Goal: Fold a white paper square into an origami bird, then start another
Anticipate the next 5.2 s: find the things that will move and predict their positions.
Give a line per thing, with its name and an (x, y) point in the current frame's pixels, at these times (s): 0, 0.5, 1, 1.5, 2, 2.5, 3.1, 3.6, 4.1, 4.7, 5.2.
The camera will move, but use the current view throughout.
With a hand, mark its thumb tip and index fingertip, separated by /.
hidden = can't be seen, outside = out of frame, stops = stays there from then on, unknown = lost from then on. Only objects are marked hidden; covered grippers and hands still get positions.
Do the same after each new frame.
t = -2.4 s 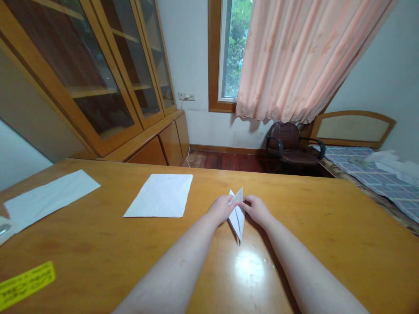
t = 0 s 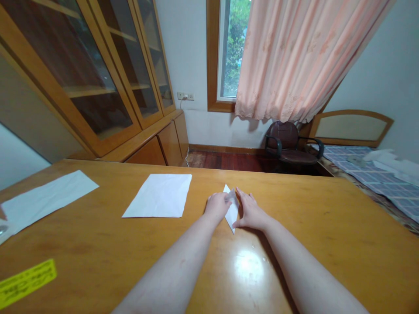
left hand: (230, 203)/(229, 201) (229, 202)/(228, 201) (229, 202)/(228, 200) (229, 202)/(227, 200) (229, 201)/(228, 199) (230, 203)/(230, 202) (227, 202)/(230, 190) (227, 201)/(228, 196) (228, 201)/(230, 198) (232, 204)/(233, 194) (229, 200)/(230, 198)
right hand: (234, 227)/(236, 188) (235, 211)/(236, 190) (232, 223)/(233, 192) (233, 224)/(235, 190) (237, 208)/(235, 193) (239, 204)/(238, 205) (242, 200)/(243, 205) (241, 202)/(243, 203) (241, 202)/(238, 201) (237, 205)/(233, 200) (236, 207)/(233, 204)

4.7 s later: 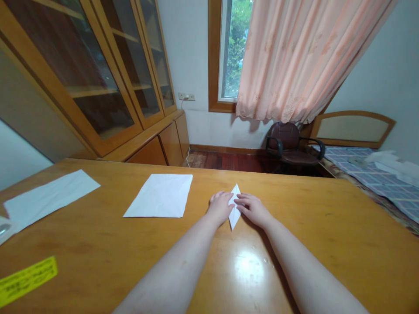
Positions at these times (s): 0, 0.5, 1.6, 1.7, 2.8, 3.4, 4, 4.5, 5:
left hand: (233, 205)/(234, 195) (230, 200)/(231, 198) (229, 201)/(235, 198) (231, 203)/(237, 198) (240, 211)/(230, 194) (238, 210)/(221, 195) (234, 205)/(235, 196) (240, 211)/(242, 203) (238, 205)/(237, 207)
right hand: (238, 206)/(234, 201) (237, 207)/(234, 205) (240, 202)/(239, 197) (240, 202)/(239, 196) (242, 203)/(245, 191) (244, 201)/(248, 190) (243, 201)/(247, 190) (240, 203)/(237, 198) (240, 203)/(237, 198)

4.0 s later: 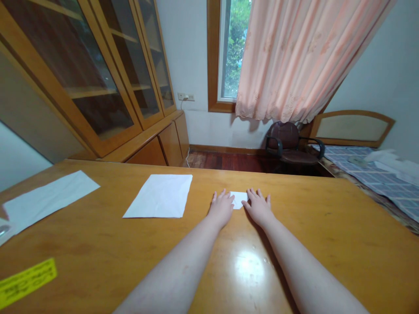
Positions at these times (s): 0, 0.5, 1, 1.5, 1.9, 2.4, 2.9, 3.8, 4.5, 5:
left hand: (234, 205)/(235, 196) (240, 211)/(242, 203) (238, 205)/(237, 207) (235, 203)/(234, 207) (235, 203)/(234, 206) (234, 204)/(236, 202) (233, 203)/(236, 202) (235, 204)/(238, 205) (240, 209)/(242, 208) (237, 205)/(236, 208)
right hand: (243, 201)/(247, 190) (240, 203)/(237, 197) (240, 203)/(237, 198) (238, 205)/(237, 196) (240, 204)/(242, 206) (241, 203)/(244, 206) (241, 204)/(244, 203) stops

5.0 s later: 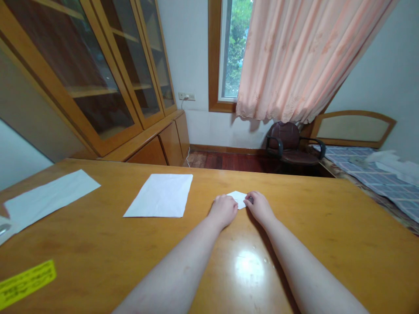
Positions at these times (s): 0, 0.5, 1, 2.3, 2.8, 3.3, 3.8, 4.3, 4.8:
folded white origami paper: (238, 200) (238, 200) (238, 200) (237, 199) (237, 197) (238, 199) (240, 207) stops
left hand: (237, 205)/(236, 208) (235, 203)/(233, 206) (234, 201)/(230, 205) (233, 200)/(231, 204) (233, 201)/(233, 203) (234, 204)/(234, 197) (233, 205)/(242, 202) (233, 205)/(239, 205) (231, 203)/(236, 203)

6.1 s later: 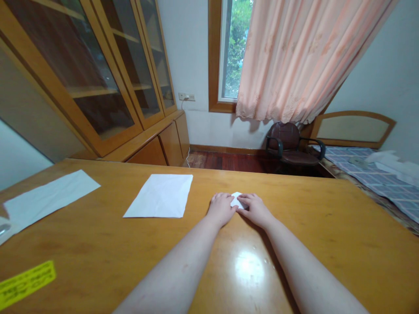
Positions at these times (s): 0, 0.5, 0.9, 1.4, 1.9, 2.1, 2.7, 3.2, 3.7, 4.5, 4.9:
left hand: (237, 206)/(235, 200) (233, 204)/(235, 200) (236, 206)/(236, 200) (237, 202)/(234, 202) (235, 203)/(234, 201) (234, 204)/(234, 200) (234, 204)/(234, 200) (234, 203)/(234, 200) (234, 204)/(234, 200) (235, 206)/(237, 200) (242, 216)/(247, 202)
right hand: (237, 209)/(236, 199) (238, 207)/(235, 201) (239, 205)/(236, 201) (239, 202)/(236, 202) (240, 202)/(236, 203) (241, 203)/(237, 202) (241, 205)/(237, 202) (240, 206)/(237, 202) (241, 205)/(237, 201) (244, 200)/(238, 199) (246, 200)/(240, 198)

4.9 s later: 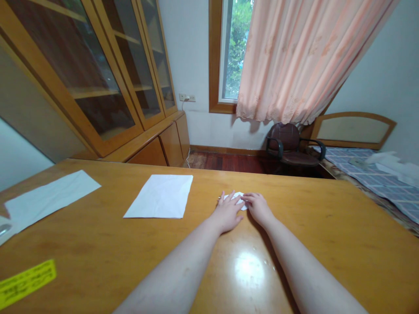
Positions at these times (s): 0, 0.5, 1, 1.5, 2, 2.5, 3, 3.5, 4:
left hand: (242, 217)/(247, 203) (244, 219)/(244, 201) (243, 217)/(240, 199) (243, 216)/(241, 199) (240, 213)/(239, 197) (233, 204)/(232, 195) (234, 205)/(231, 199) (234, 205)/(230, 202) (237, 207)/(234, 203)
right hand: (246, 201)/(240, 198) (246, 201)/(240, 198) (248, 203)/(240, 197) (249, 203)/(240, 196) (249, 203)/(240, 197) (244, 203)/(240, 199) (241, 208)/(238, 203) stops

